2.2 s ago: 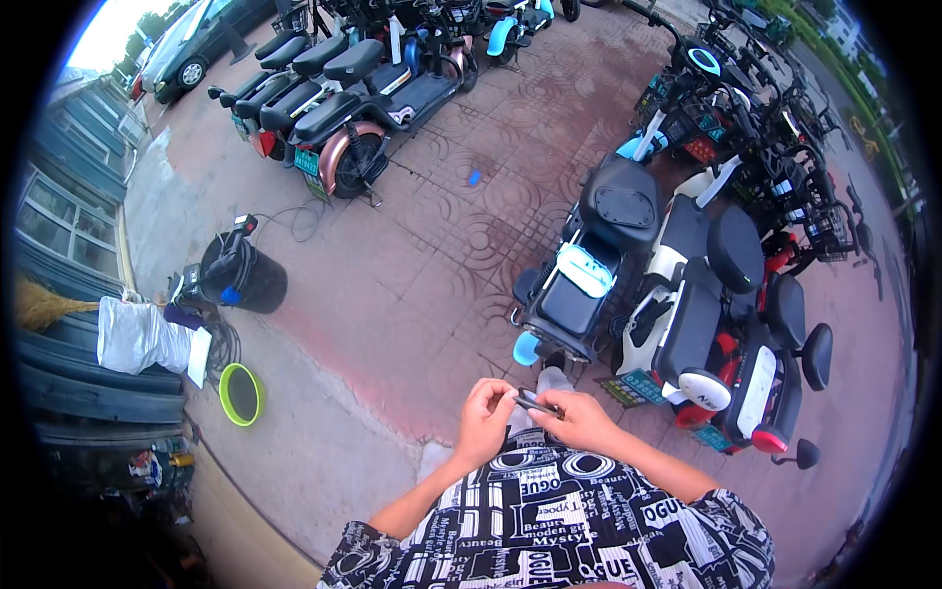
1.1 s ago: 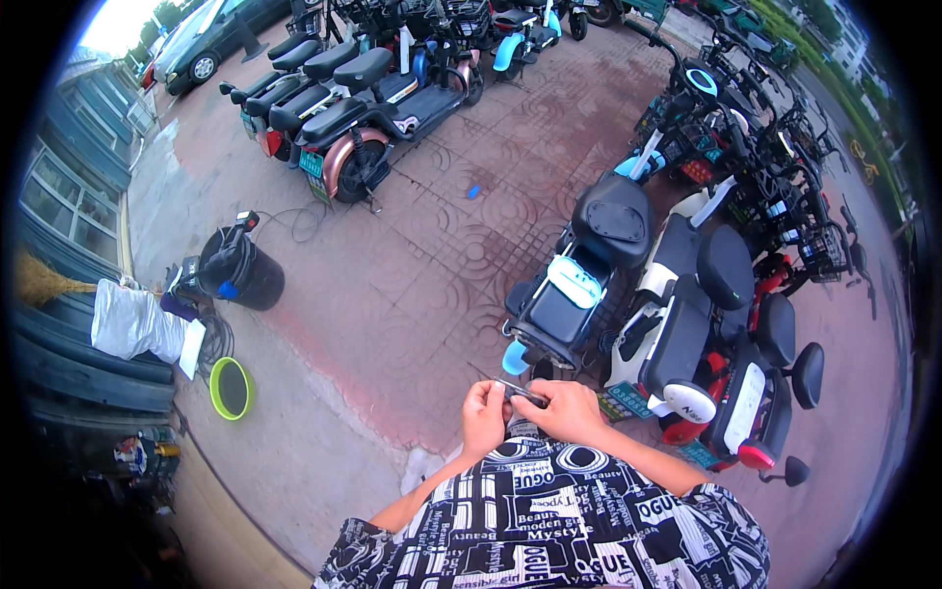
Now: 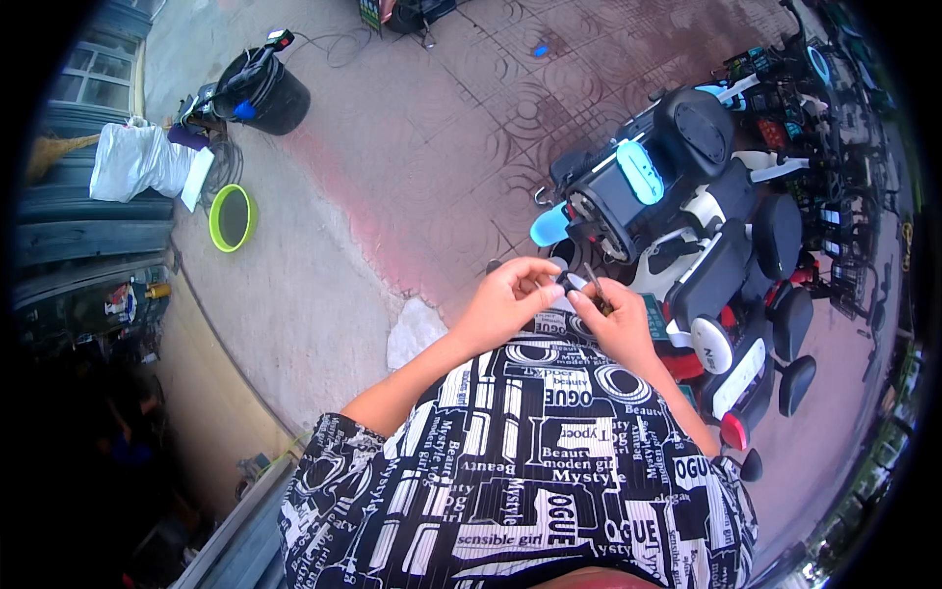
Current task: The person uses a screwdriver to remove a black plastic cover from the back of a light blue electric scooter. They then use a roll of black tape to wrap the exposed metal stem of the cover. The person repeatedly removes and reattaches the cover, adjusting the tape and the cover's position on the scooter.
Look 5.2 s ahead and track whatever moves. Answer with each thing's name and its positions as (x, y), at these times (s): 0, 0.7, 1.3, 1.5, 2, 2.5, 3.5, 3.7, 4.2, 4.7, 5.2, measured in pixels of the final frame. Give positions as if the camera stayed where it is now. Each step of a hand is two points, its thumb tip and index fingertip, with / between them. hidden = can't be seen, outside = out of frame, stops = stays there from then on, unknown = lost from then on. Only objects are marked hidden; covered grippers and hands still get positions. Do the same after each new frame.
red-handled screwdriver: (601, 294) (579, 295) (571, 303) (572, 305) (577, 312) (582, 309) (551, 293) (543, 291) (562, 297) (559, 310) (655, 306)
roll of black tape: (573, 284) (557, 286) (552, 290) (551, 292) (558, 295) hidden hidden hidden hidden hidden hidden
left hand: (554, 289)/(556, 273) (552, 294)/(551, 278) (535, 280)/(536, 278) (534, 280)/(535, 277) (541, 292)/(544, 288) (550, 295)/(547, 292) (509, 274)/(508, 274) (497, 274)/(498, 273) (477, 259)/(480, 259) (537, 320)/(529, 322) (464, 278)/(451, 308)
right hand: (575, 300)/(587, 305) (567, 302)/(569, 295) (560, 309)/(564, 300) (560, 312)/(564, 298) (557, 311)/(556, 278) (561, 309)/(559, 291) (541, 295)/(539, 286) (535, 296)/(531, 285) (550, 309)/(549, 298) (550, 324)/(546, 312) (656, 321)/(651, 314)

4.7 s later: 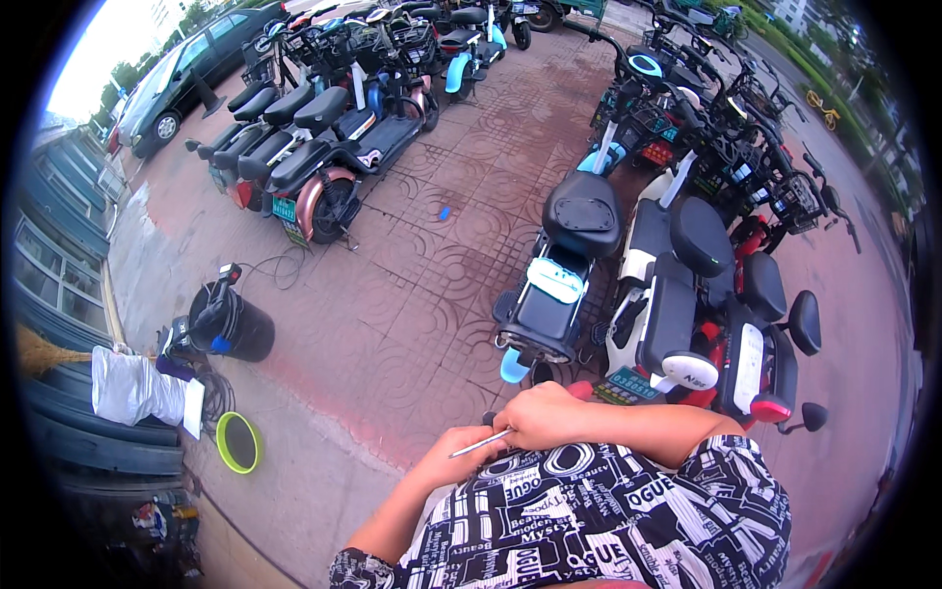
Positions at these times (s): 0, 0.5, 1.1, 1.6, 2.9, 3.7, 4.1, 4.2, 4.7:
red-handled screwdriver: (512, 428) (587, 384) (575, 410) (555, 416) (520, 408) (496, 408) (494, 398) (487, 394) (480, 402)
left hand: (502, 445)/(500, 448) (420, 436)/(422, 461) (470, 448)/(475, 452) (466, 454)/(467, 475) (453, 457)/(465, 471) (409, 458)/(422, 446) (429, 451)/(435, 452) (428, 457)/(432, 459) (478, 435)/(463, 426)
right hand: (507, 442)/(505, 435) (593, 394)/(589, 391) (574, 421)/(576, 413) (551, 428)/(552, 419) (517, 420)/(518, 412) (490, 421)/(483, 414) (492, 416)/(487, 409) (486, 416)/(482, 410) (481, 428)/(468, 419)

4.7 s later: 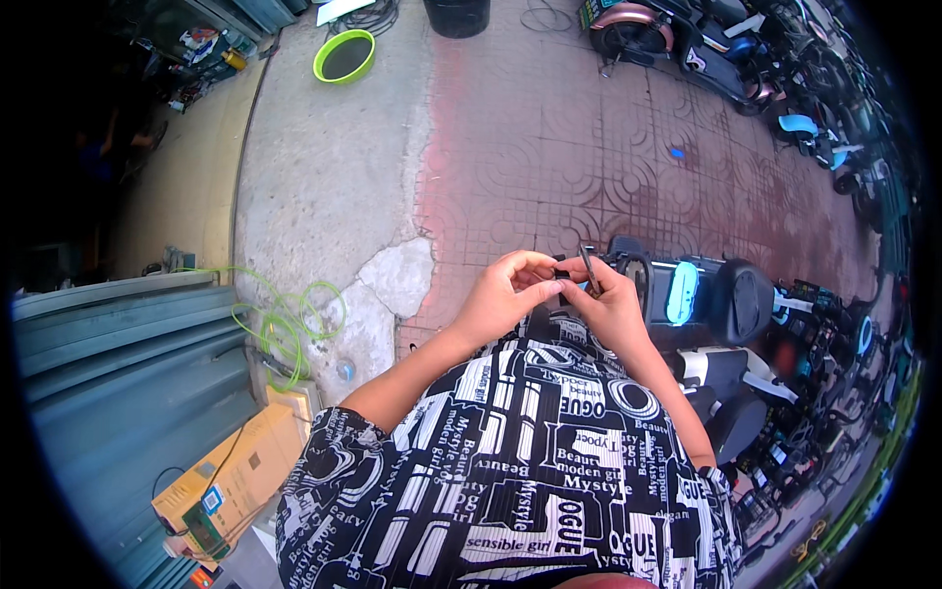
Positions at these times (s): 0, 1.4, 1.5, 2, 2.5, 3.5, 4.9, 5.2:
red-handled screwdriver: (592, 275) (560, 297) (563, 302) (633, 310) (681, 329) (675, 284) (662, 279) (660, 277)
roll of black tape: (565, 280) (546, 293) (545, 295) (613, 295) (672, 320) (664, 280) (650, 275) (647, 274)
left hand: (555, 287)/(553, 265) (541, 278)/(540, 273) (545, 273)/(542, 271) (594, 261)/(591, 262) (648, 272)/(643, 272) (637, 257)/(626, 257) (621, 249)/(611, 250) (613, 253)/(603, 255)
right hand: (564, 288)/(565, 269) (538, 306)/(566, 259) (538, 309)/(559, 279) (612, 304)/(607, 318) (675, 317)/(674, 336) (668, 278)/(665, 297) (653, 272)/(651, 289) (650, 271)/(649, 287)

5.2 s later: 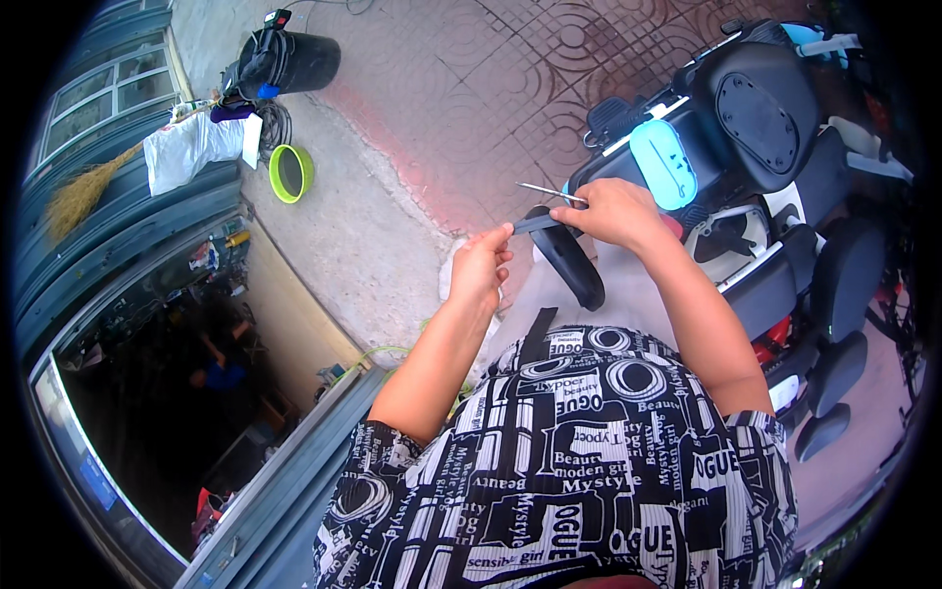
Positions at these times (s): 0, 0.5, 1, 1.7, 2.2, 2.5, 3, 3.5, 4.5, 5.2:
roll of black tape: (567, 214) (563, 207) (566, 214) (569, 222) (568, 221) (579, 222) (577, 226) (580, 230) stops
left hand: (509, 226)/(503, 236) (503, 223)/(499, 233) (508, 227)/(503, 237) (536, 257)/(542, 260) (522, 223)/(522, 225) (526, 221)/(523, 225) (535, 210)/(522, 216) (543, 213)/(523, 212) (555, 226)/(523, 211) (558, 227)/(528, 227)

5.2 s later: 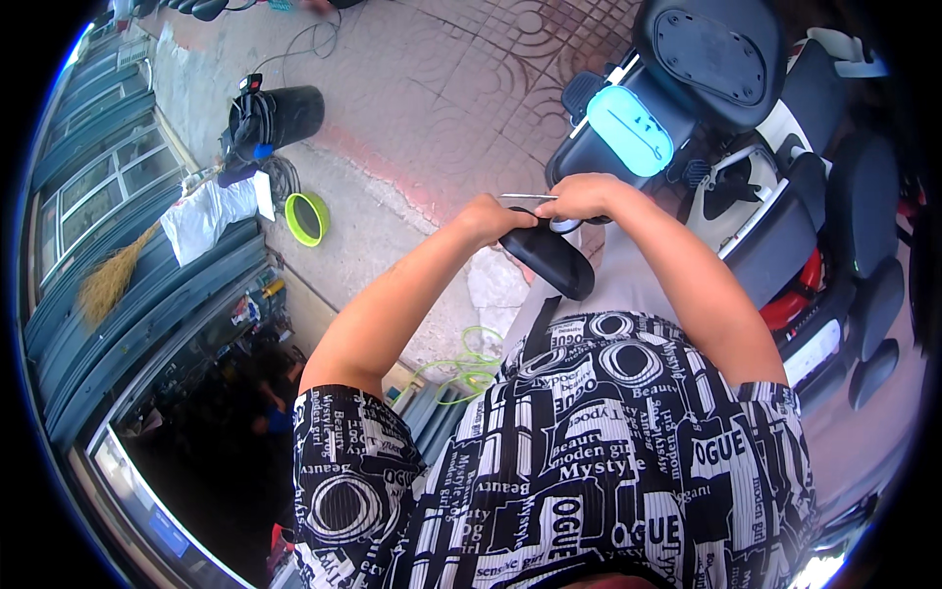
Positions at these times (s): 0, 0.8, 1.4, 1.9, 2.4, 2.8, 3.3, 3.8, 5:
left hand: (538, 223)/(511, 229) (543, 226)/(519, 229) (546, 228)/(514, 228) (551, 230)/(520, 231) (538, 228)/(510, 225) (541, 231)/(526, 233) (549, 234)/(539, 234) (522, 189)/(524, 213) (489, 205)/(515, 205)
right hand: (539, 213)/(566, 218) (541, 215)/(558, 207) (553, 221)/(565, 213) (550, 219)/(565, 216) (544, 221)/(555, 212) (553, 223)/(562, 208) (558, 222)/(566, 214) stops

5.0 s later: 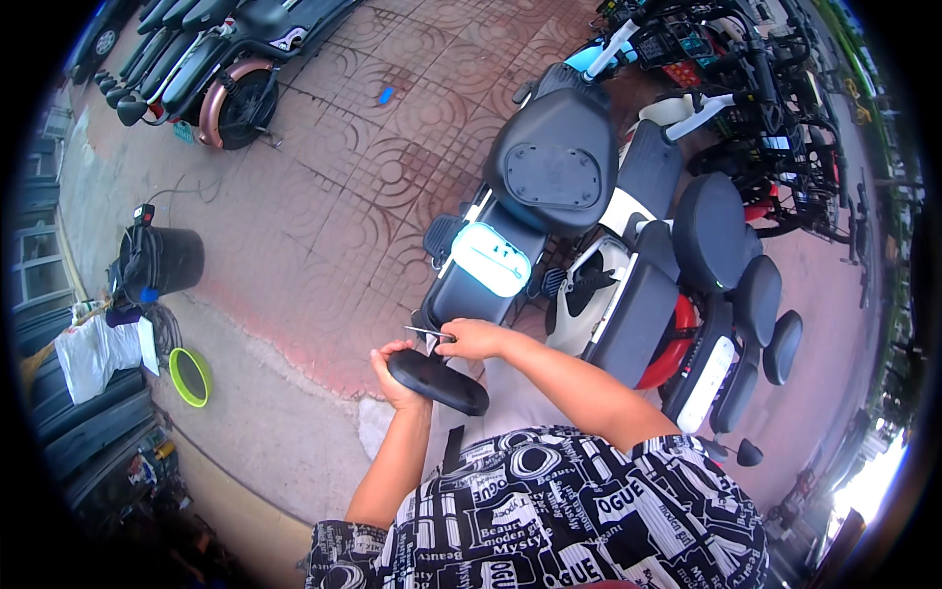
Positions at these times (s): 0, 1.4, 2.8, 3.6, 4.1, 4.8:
red-handled screwdriver: (447, 336) (441, 341) (459, 343) (474, 357) (492, 365) (512, 390)
roll of black tape: (440, 343) (438, 352) (451, 358) (453, 364) (459, 366) (477, 378)
left hand: (371, 353)/(396, 349) (365, 343)/(409, 353) (383, 356)/(422, 355) (381, 354)/(424, 355) (384, 355)/(427, 359) (404, 353)/(443, 366)
right hand: (438, 352)/(445, 343) (434, 359)/(443, 349) (450, 366)/(449, 353) (463, 359)/(451, 346) (469, 366)/(475, 348) (485, 384)/(498, 362)

